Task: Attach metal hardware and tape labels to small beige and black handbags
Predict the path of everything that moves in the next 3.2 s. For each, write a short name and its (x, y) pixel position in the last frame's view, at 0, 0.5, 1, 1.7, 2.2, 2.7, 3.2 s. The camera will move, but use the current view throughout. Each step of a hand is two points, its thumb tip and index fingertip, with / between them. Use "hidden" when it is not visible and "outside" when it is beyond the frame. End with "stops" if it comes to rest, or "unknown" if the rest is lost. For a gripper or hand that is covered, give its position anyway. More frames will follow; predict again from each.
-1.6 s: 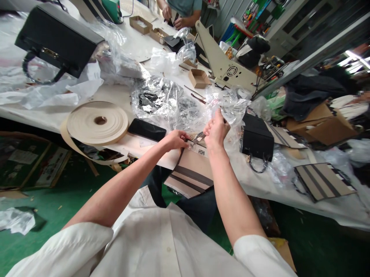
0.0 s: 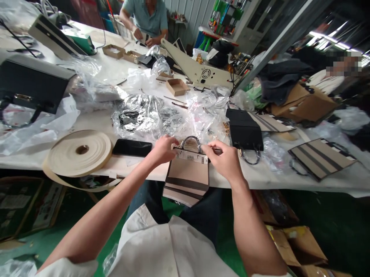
slim dark metal hand tool: (215, 150) (207, 161) (206, 162) (235, 161) (214, 159) (207, 157) (207, 157)
left hand: (176, 152)/(178, 147) (192, 152)/(181, 153) (193, 161)/(193, 159) (190, 161)/(193, 159) (190, 160)/(190, 158) (189, 160)/(189, 156) (189, 160)/(188, 156)
right hand: (203, 147)/(207, 152) (198, 162)/(201, 150) (197, 162)/(200, 150) (233, 148)/(230, 165) (216, 145)/(213, 162) (208, 145)/(207, 162) (207, 144)/(207, 161)

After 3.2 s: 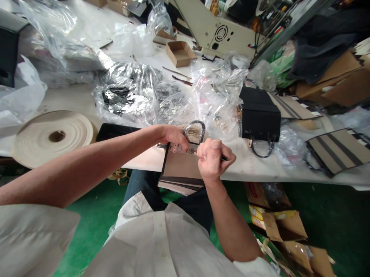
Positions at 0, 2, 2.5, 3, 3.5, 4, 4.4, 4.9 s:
slim dark metal hand tool: (212, 155) (206, 160) (207, 143) (203, 162) (209, 155) (198, 145) (196, 146) (200, 163)
right hand: (213, 139)/(210, 158) (214, 141)/(211, 161) (232, 105)/(225, 132) (217, 139)/(212, 158) (225, 122)/(218, 148) (209, 108)/(210, 133) (209, 101)/(211, 126) (211, 138)/(208, 160)

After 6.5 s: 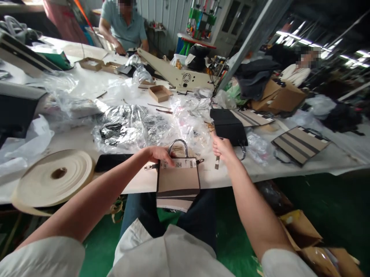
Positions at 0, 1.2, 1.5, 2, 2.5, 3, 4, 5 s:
beige striped handbag panel with handle: (178, 179) (178, 185) (181, 188) (181, 174) (182, 178) (181, 177) (183, 177) (175, 178)
slim dark metal hand tool: (217, 158) (210, 155) stops
roll of beige tape with loose end: (58, 175) (58, 175) (58, 175) (58, 175) (58, 175) (58, 175) (58, 178) (41, 182)
left hand: (175, 169)/(178, 166) (181, 174)/(181, 170) unknown
right hand: (209, 130)/(218, 144) (194, 170)/(190, 163) (196, 173)/(193, 165) (190, 159)/(190, 152) (191, 159)/(188, 151) (190, 160)/(188, 150) (188, 162)/(190, 151) (147, 190)/(146, 180)

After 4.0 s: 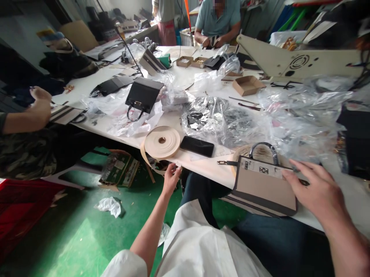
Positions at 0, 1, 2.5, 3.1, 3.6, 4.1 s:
roll of beige tape with loose end: (162, 142) (181, 139) (180, 140) (192, 140) (177, 141) (173, 141)
left hand: (181, 167)/(179, 166) (235, 193)/(219, 199) (268, 168)/(250, 169) (273, 176)/(259, 185) (265, 181)/(250, 193) (256, 178)/(246, 191)
right hand: (286, 171)/(291, 159) (241, 178)/(236, 169) (265, 167)/(260, 167) (288, 175)/(280, 161) (262, 164)/(258, 170) (254, 161)/(250, 165)

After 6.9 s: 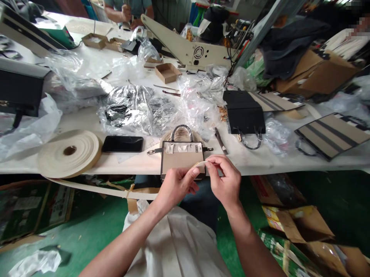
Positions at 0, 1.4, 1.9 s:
roll of beige tape with loose end: (69, 152) (68, 164) (68, 166)
left hand: (200, 168)/(194, 185) (201, 154)/(206, 162) (202, 154)/(207, 160)
right hand: (210, 164)/(207, 164) (199, 143)/(197, 148) (199, 149)/(195, 153)

